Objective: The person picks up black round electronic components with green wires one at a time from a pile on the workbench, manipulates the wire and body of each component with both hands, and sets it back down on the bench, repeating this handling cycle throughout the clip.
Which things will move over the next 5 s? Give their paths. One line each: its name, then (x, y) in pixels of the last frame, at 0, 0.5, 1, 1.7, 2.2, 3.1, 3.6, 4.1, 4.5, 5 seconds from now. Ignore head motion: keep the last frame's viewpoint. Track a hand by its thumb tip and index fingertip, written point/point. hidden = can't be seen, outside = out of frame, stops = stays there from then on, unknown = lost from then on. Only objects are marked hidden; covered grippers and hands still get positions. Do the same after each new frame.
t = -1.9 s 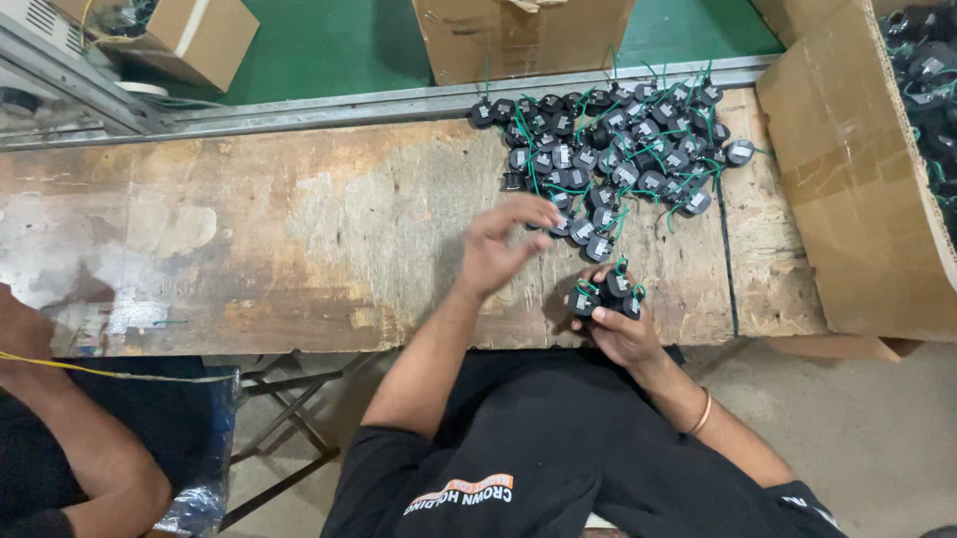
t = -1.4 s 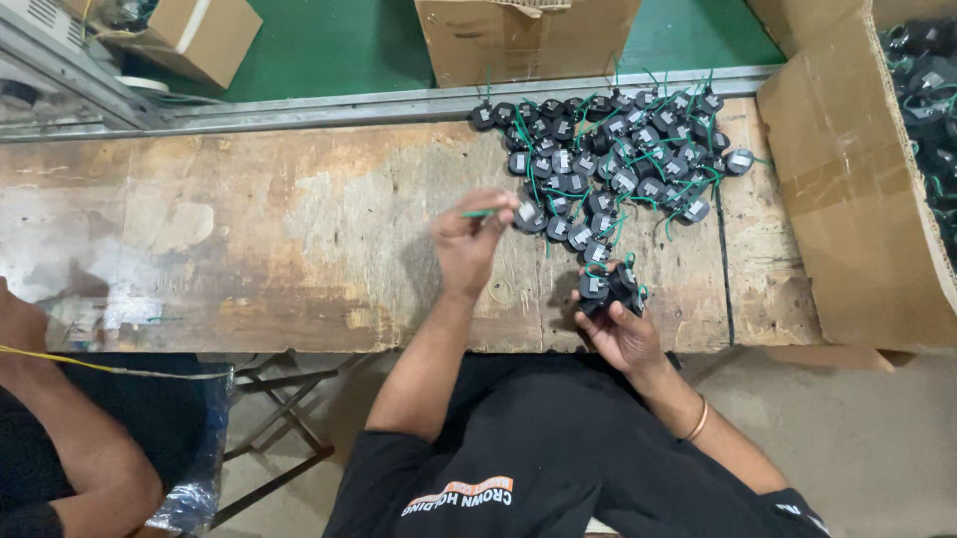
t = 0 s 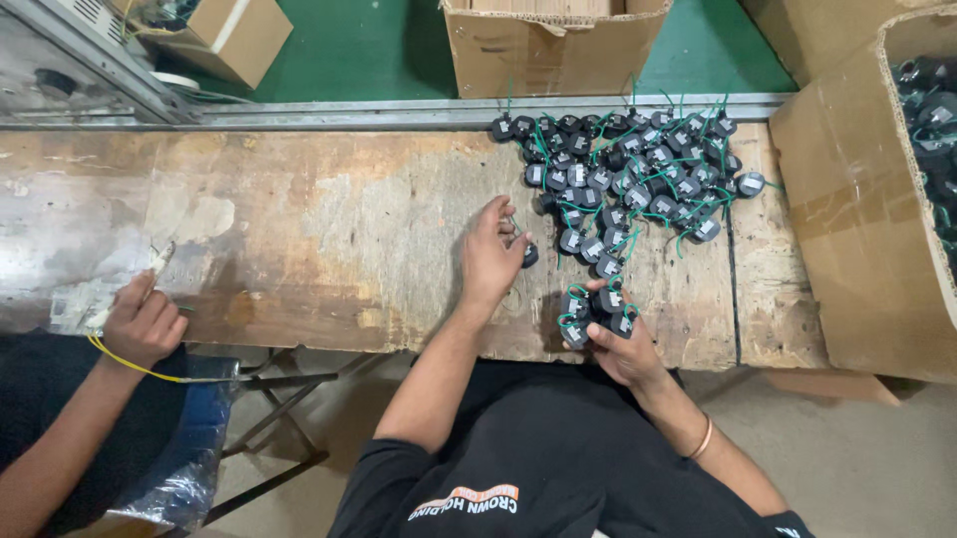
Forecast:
bunch of black round components with green wires: (597, 314) (597, 305) (612, 314) (607, 318) (605, 319) (614, 318) (613, 319) (616, 317) stops
black round component with green wire: (526, 254) (565, 311) hidden hidden hidden hidden hidden hidden hidden hidden
left hand: (529, 237)/(508, 198) (565, 285)/(560, 256) (585, 323)/(589, 311) (276, 332)/(273, 337) (149, 409)/(130, 435) (379, 401)/(375, 387) (17, 436)/(21, 438) (272, 409)/(262, 401) (434, 422)/(431, 398) (363, 408)/(374, 355)
right hand: (592, 329)/(592, 286) (606, 326)/(593, 269) (594, 340)/(589, 281) (613, 344)/(603, 284) (614, 344)/(603, 285) (625, 343)/(612, 287) (624, 345)/(612, 289) (629, 343)/(617, 288) (636, 343)/(622, 284) (638, 347)/(623, 287)

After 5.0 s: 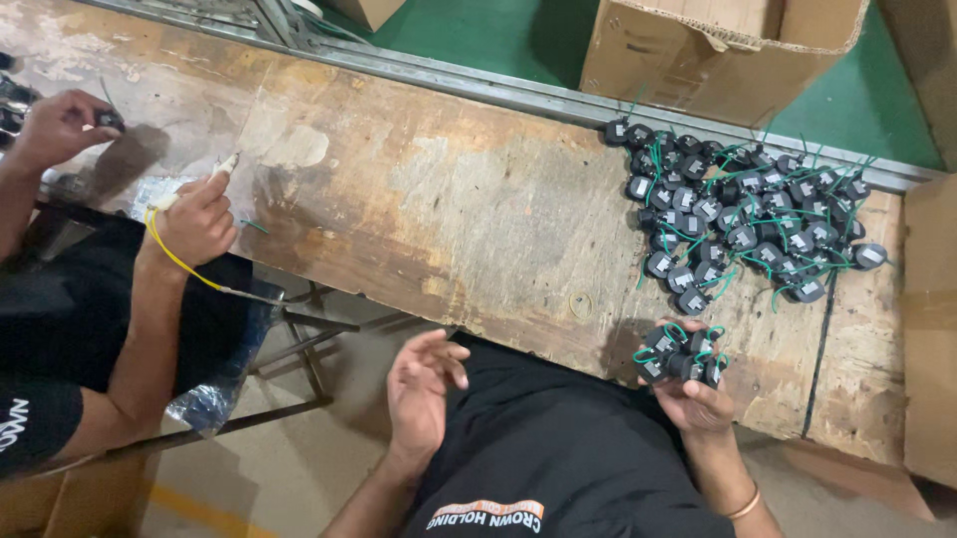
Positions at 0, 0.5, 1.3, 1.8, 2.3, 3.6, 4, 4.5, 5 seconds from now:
black round component with green wire: hidden hidden hidden (633, 187) (633, 187) (577, 240) (647, 330) (622, 343) (641, 349)
left hand: (411, 373)/(428, 323) (197, 292)/(124, 229) (509, 422)/(502, 419) (524, 392)/(517, 393) (558, 317)/(556, 297) (586, 258)/(575, 231) (636, 336)/(629, 317) (607, 333)/(612, 322) (647, 352)/(630, 330)

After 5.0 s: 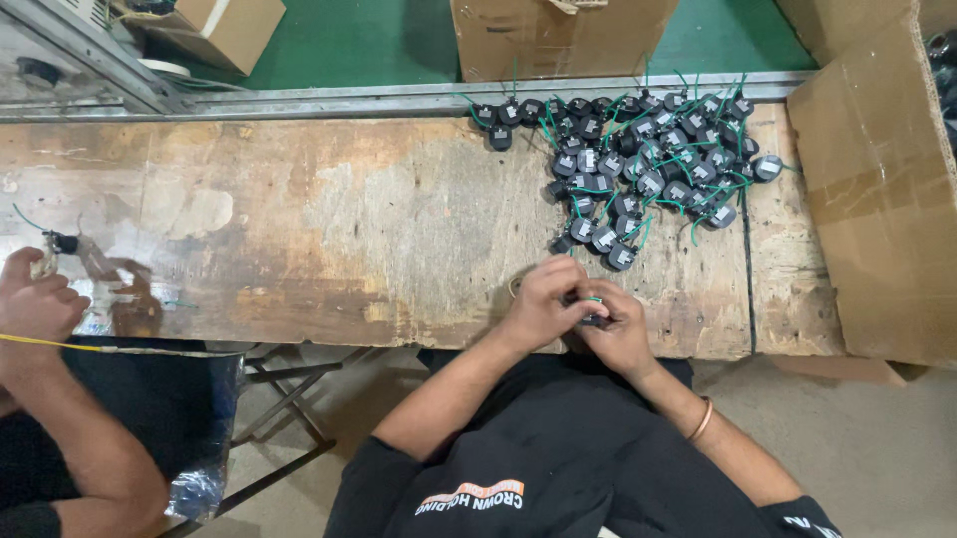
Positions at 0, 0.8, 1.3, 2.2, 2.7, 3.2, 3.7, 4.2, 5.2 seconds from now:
black round component with green wire: (592, 312) (590, 309) (597, 301) (590, 316) (591, 314) (587, 310) (600, 292) (595, 307) (610, 313)
black round component with green wire: (561, 245) (561, 245) (542, 244) (585, 315) (588, 314) hidden hidden hidden hidden
black round component with green wire: (499, 138) (499, 138) (499, 138) (499, 138) (499, 138) (500, 143) (530, 245) (589, 308) hidden
black round component with green wire: hidden hidden hidden hidden hidden hidden (509, 209) (540, 217) (599, 306)
black round component with green wire: hidden hidden hidden hidden hidden hidden (492, 193) (525, 189) (525, 189)
left hand: (600, 314)/(579, 298) (573, 284)/(567, 265) (550, 245)/(556, 226) (584, 299)/(595, 287) (583, 302)/(563, 289) (520, 141)/(513, 115) (524, 244)/(528, 233) (581, 314)/(576, 298) (592, 276)/(605, 265)
right hand: (572, 321)/(575, 299) (567, 321)/(576, 299) (575, 314)/(584, 275) (576, 329)/(579, 304) (573, 322)/(579, 302) (573, 314)/(565, 302) (576, 312)/(588, 268) (571, 323)/(577, 297) (576, 318)/(593, 281)

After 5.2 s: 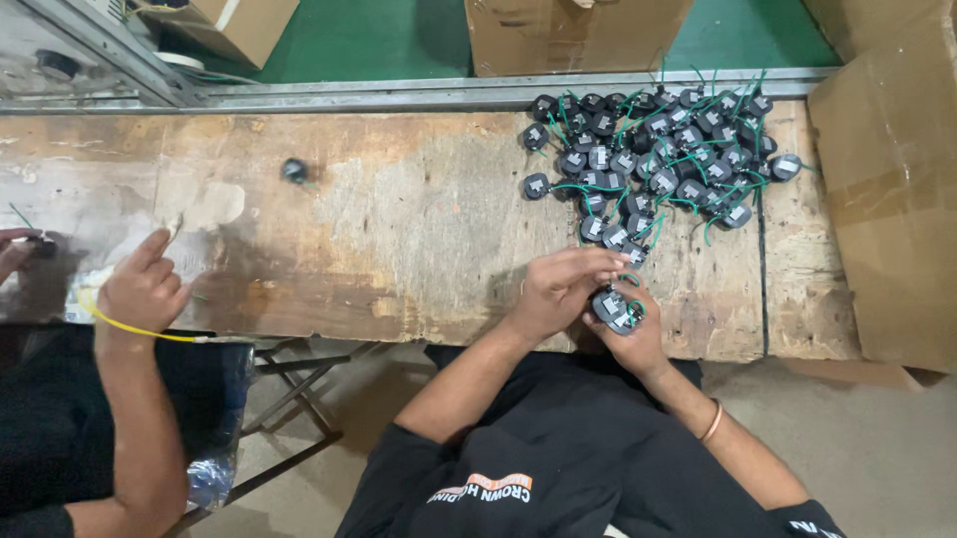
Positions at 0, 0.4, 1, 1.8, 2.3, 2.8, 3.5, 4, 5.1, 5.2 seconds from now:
black round component with green wire: (619, 312) (618, 323) (639, 292) (640, 299) (633, 300) (636, 285) (624, 304) (814, 360) hidden hidden
black round component with green wire: (535, 185) (535, 185) (567, 237) (611, 310) (604, 307) (617, 278) hidden hidden hidden hidden
black round component with green wire: (534, 138) (534, 138) (534, 138) (534, 138) (534, 138) (538, 216) (587, 319) hidden hidden hidden
black round component with green wire: hidden hidden hidden hidden hidden hidden hidden hidden (560, 217) (540, 216)
left hand: (602, 274)/(615, 264) (605, 309)/(601, 300) (552, 215)/(563, 187) (603, 297)/(605, 286) (564, 227)/(558, 219) (536, 207)/(547, 195) (590, 311)/(577, 299) (548, 290)/(543, 283) (568, 224)/(562, 202) (545, 224)/(538, 212)
right hand: (584, 316)/(603, 279) (583, 322)/(595, 294) (624, 306)/(619, 267) (619, 316)/(626, 274) (621, 320)/(624, 278) (631, 305)/(640, 259) (601, 326)/(621, 286) (760, 363)/(844, 339) (572, 347)/(561, 335) (564, 334)/(554, 320)

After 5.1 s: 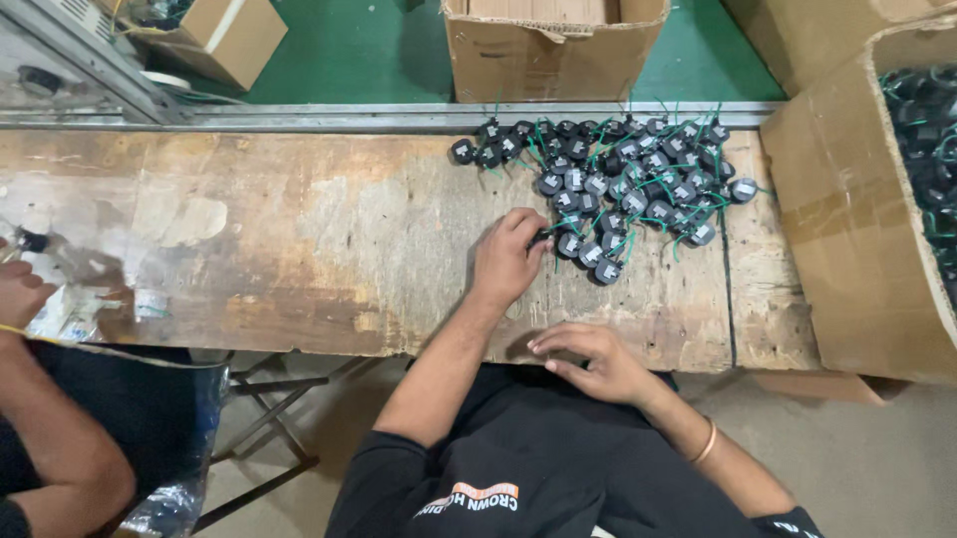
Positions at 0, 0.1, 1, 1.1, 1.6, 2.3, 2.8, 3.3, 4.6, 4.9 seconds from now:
black round component with green wire: (538, 236) (519, 235) (564, 333) (568, 330) (565, 326) (568, 327) (573, 326) (575, 328) (579, 339) (566, 344)
black round component with green wire: hidden hidden hidden hidden hidden (481, 272) (476, 267) (572, 320) hidden hidden
black round component with green wire: hidden hidden hidden hidden hidden (468, 249) (468, 249) (468, 249) (567, 335) (553, 345)
left hand: (546, 242)/(541, 222) (525, 243)/(517, 230) (569, 318)/(555, 313) (563, 305)/(551, 291) (538, 192)/(536, 164) (449, 274)/(424, 240) (472, 275)/(468, 267) (555, 325)/(558, 314) (553, 332)/(564, 320) (542, 327)/(532, 319)
right hand: (551, 362)/(541, 350) (543, 349)/(533, 336) (551, 347)/(557, 323) (555, 344)/(560, 320) (554, 336)/(549, 310) (554, 337)/(552, 315) (556, 336)/(556, 309) (553, 337)/(557, 309) (550, 351)/(555, 322) (544, 357)/(547, 329)

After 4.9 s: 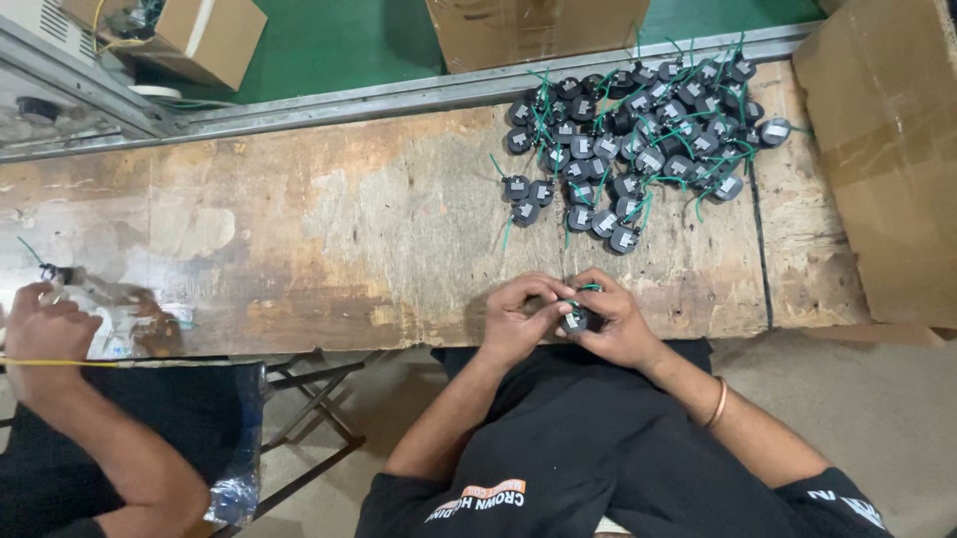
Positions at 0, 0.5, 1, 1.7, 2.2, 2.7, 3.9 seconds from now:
black round component with green wire: (589, 317) (610, 311) (617, 315) (616, 292) (617, 288) (625, 291) (621, 296)
black round component with green wire: (523, 212) (496, 226) (590, 302) (607, 284) (609, 274) (620, 280) (617, 289)
black round component with green wire: (514, 188) (514, 188) (514, 188) (518, 192) (579, 294) (590, 292) (585, 303)
left hand: (562, 302)/(550, 295) (495, 217)/(490, 203) (577, 290)/(582, 281) (519, 193)/(497, 159) (574, 273)/(573, 262) (579, 287)/(578, 277) (558, 243)/(546, 239)
right hand: (567, 332)/(567, 303) (574, 324)/(580, 303) (579, 326)/(584, 289) (611, 305)/(596, 274) (599, 297)/(595, 263) (605, 300)/(605, 270) (603, 312)/(600, 282)

